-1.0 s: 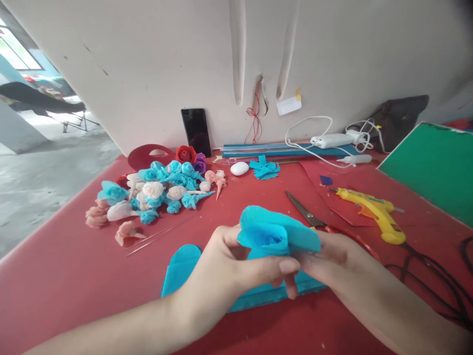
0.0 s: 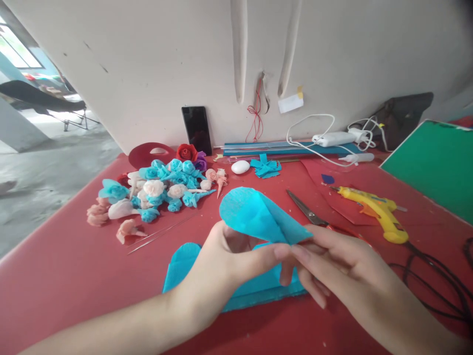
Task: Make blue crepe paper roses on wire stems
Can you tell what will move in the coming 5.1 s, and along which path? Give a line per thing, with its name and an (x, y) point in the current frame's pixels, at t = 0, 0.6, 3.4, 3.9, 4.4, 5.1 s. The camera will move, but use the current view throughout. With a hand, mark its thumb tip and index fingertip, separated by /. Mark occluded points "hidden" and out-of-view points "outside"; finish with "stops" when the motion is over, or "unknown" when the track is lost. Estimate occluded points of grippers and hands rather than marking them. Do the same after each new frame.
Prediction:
blue crepe paper rose on wire stem: (259, 217) (257, 218) hidden hidden hidden (243, 197)
small blue paper petals: hidden (309, 188) (319, 172) (313, 176) (312, 168) (321, 184)
left hand: (294, 247)/(295, 254) (288, 241)/(302, 240) unknown
right hand: (286, 248)/(289, 271) (290, 256)/(280, 270) (318, 168)/(316, 167) (311, 173)/(310, 172) (312, 168)/(311, 167) (309, 179)/(307, 178)

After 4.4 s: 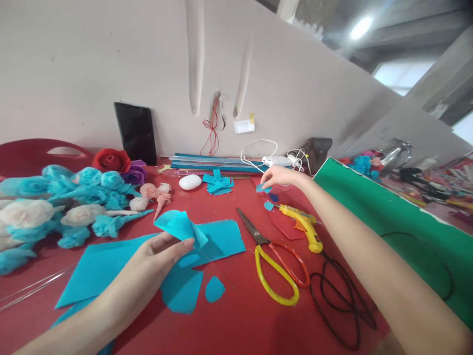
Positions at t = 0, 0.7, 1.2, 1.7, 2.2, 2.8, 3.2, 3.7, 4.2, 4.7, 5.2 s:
small blue paper petals: (261, 188) (267, 203) (282, 167) (274, 171) (277, 172) (279, 181) (280, 180) (276, 177) (278, 182) (273, 174) (275, 176)
right hand: (261, 188)/(260, 187) (257, 199)/(256, 198) (279, 164)/(279, 163) (271, 166)/(272, 166) (275, 167)/(274, 166) (272, 177)/(272, 177) (275, 177)/(275, 176) (271, 175)/(271, 175) (273, 180)/(273, 180) (270, 173)/(270, 174) unknown

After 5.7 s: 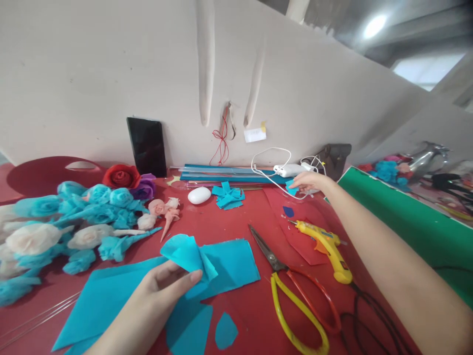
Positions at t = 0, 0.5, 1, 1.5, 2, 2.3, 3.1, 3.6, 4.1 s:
blue crepe paper rose on wire stem: (186, 253) (186, 253) (187, 254) (187, 254) (187, 254) (187, 254) (155, 240) (153, 253) (159, 254)
small blue paper petals: (291, 189) (293, 191) (293, 192) (294, 186) (290, 191) (297, 184) (251, 316) outside outside
left hand: (208, 264)/(204, 280) (207, 265)/(205, 276) (209, 265)/(206, 281) (210, 265)/(204, 277) (212, 266)/(206, 278) (210, 263)/(209, 272) (179, 252)/(172, 261) (175, 264)/(174, 265) (181, 266)/(181, 263)

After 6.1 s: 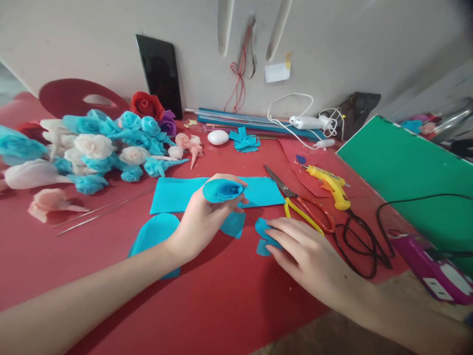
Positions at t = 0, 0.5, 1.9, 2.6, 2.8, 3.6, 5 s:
blue crepe paper rose on wire stem: (222, 190) (221, 186) (196, 154) (150, 103) hidden (109, 51) (104, 39)
long folded blue crepe paper sheet: (185, 194) (185, 194) (185, 194) (202, 193) (193, 197) (184, 266) (196, 245)
small blue paper petals: (265, 236) (264, 237) hidden (259, 252) stops
left hand: (245, 194)/(248, 189) (243, 192)/(244, 188) (222, 166)/(222, 174) (192, 128)/(200, 142) (119, 39)/(101, 55) (181, 100)/(190, 119) (180, 82)/(183, 103)
right hand: (272, 245)/(261, 231) (273, 241)/(261, 234) (224, 249)/(218, 237) (233, 200)/(228, 204) (241, 206)/(230, 201) (246, 254)/(225, 244) (187, 265)/(187, 242)

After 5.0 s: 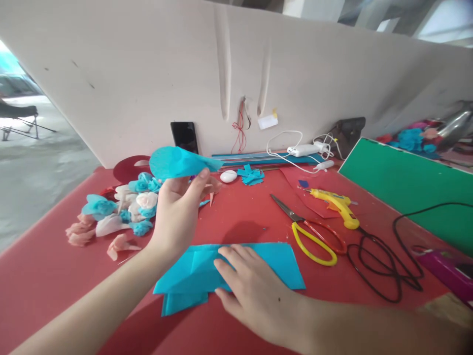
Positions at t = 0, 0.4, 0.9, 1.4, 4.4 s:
blue crepe paper rose on wire stem: (180, 164) (180, 161) (200, 164) (207, 168) (337, 54)
long folded blue crepe paper sheet: (222, 269) (216, 289) (231, 287) stops
short blue crepe paper strip: (205, 261) (196, 286) (220, 279) stops
left hand: (209, 170)/(211, 179) (209, 171)/(212, 178) (225, 178)/(223, 189) (231, 184)/(232, 196) (311, 211)/(306, 201)
right hand: (217, 288)/(214, 268) (212, 327)/(211, 302) (238, 188)/(234, 192) (233, 196)/(229, 194) (310, 102)/(295, 101)

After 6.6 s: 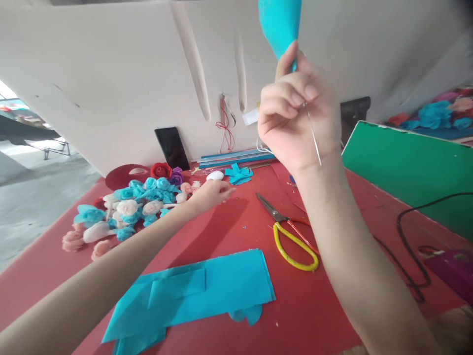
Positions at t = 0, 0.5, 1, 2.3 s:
blue crepe paper rose on wire stem: (281, 25) (260, 33) (271, 63) (283, 44)
left hand: (233, 198)/(232, 192) (234, 188)/(235, 181) (318, 198)/(349, 195) (270, 179)/(278, 205)
right hand: (292, 62)/(304, 44) (281, 63)/(280, 60) (287, 71)/(311, 49) (306, 79)/(318, 42)

